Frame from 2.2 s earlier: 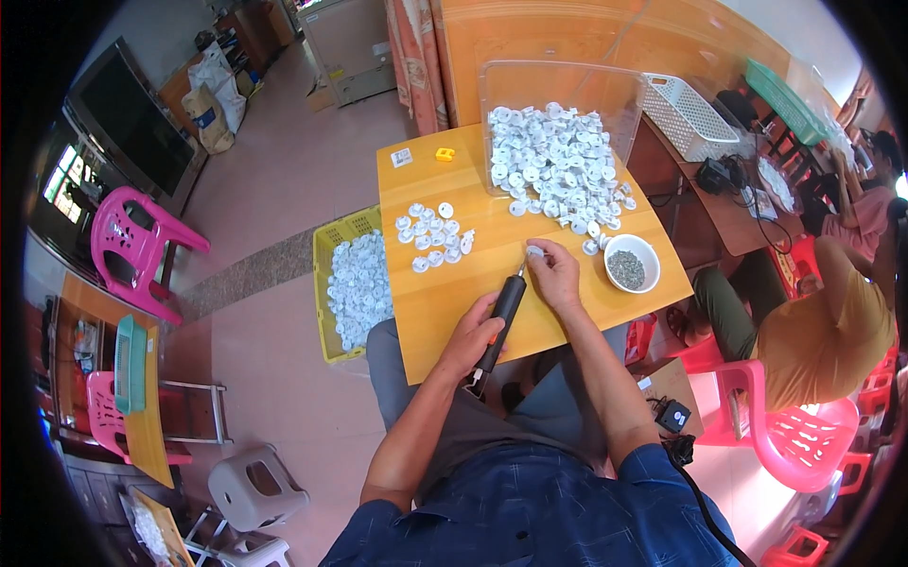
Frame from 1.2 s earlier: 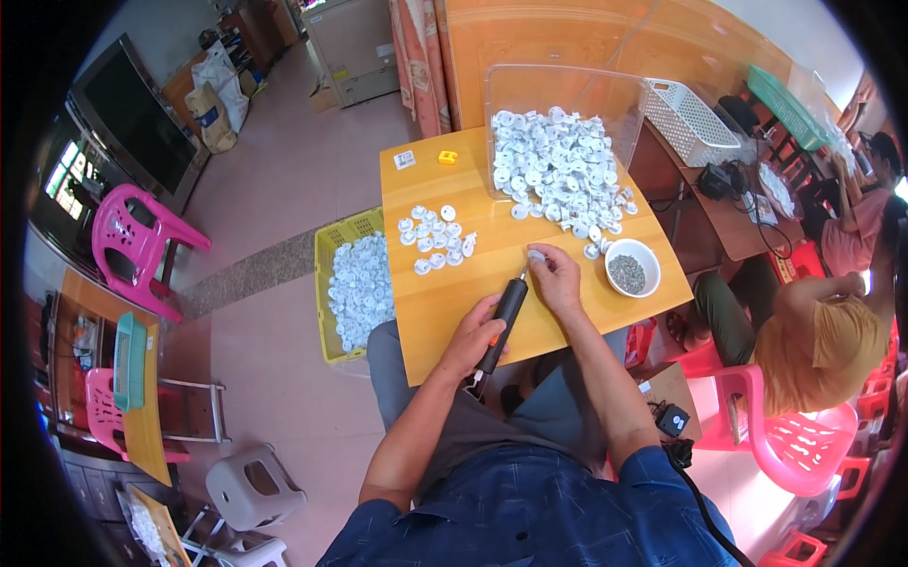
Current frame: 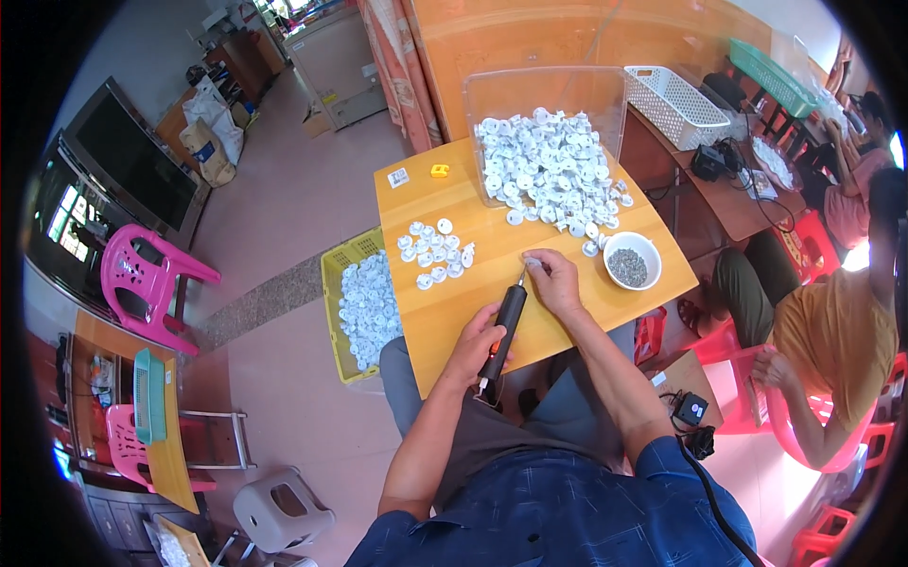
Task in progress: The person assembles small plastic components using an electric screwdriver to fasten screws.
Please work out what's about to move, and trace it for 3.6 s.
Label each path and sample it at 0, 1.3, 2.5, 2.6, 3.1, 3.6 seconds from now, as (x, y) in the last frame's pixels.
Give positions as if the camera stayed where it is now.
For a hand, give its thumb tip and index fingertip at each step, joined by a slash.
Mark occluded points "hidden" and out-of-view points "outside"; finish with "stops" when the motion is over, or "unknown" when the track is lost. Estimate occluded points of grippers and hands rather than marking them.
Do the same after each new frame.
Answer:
black electric screwdriver: (504, 329) (500, 329) (438, 346) (444, 349) stops
left hand: (503, 329)/(504, 305) (499, 332)/(500, 308) (421, 362)/(459, 351) (427, 365)/(466, 353) (431, 361)/(468, 350) (431, 356)/(465, 338)

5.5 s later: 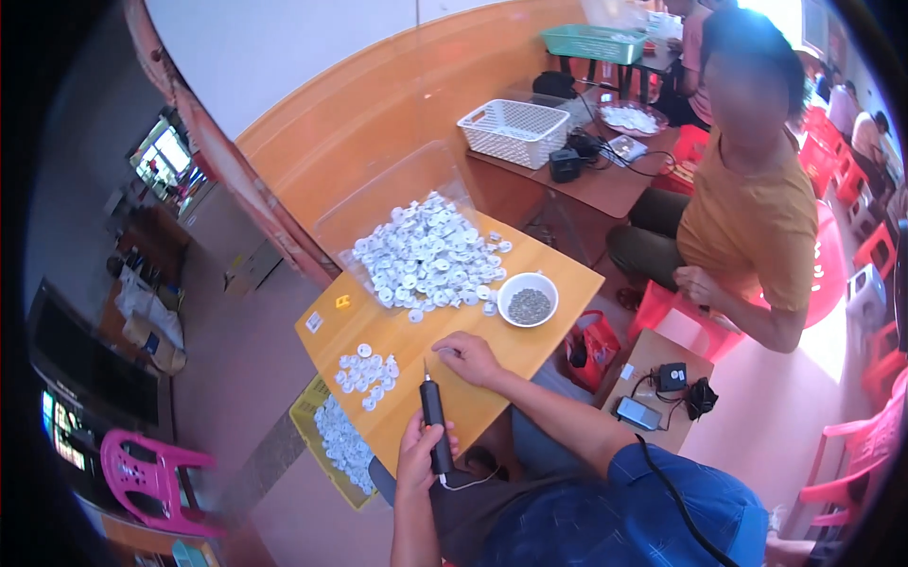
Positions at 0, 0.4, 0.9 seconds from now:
black electric screwdriver: (434, 422) (421, 431) (339, 463)
left hand: (441, 425)/(437, 408) (429, 441)/(416, 414) (403, 478)/(310, 419)

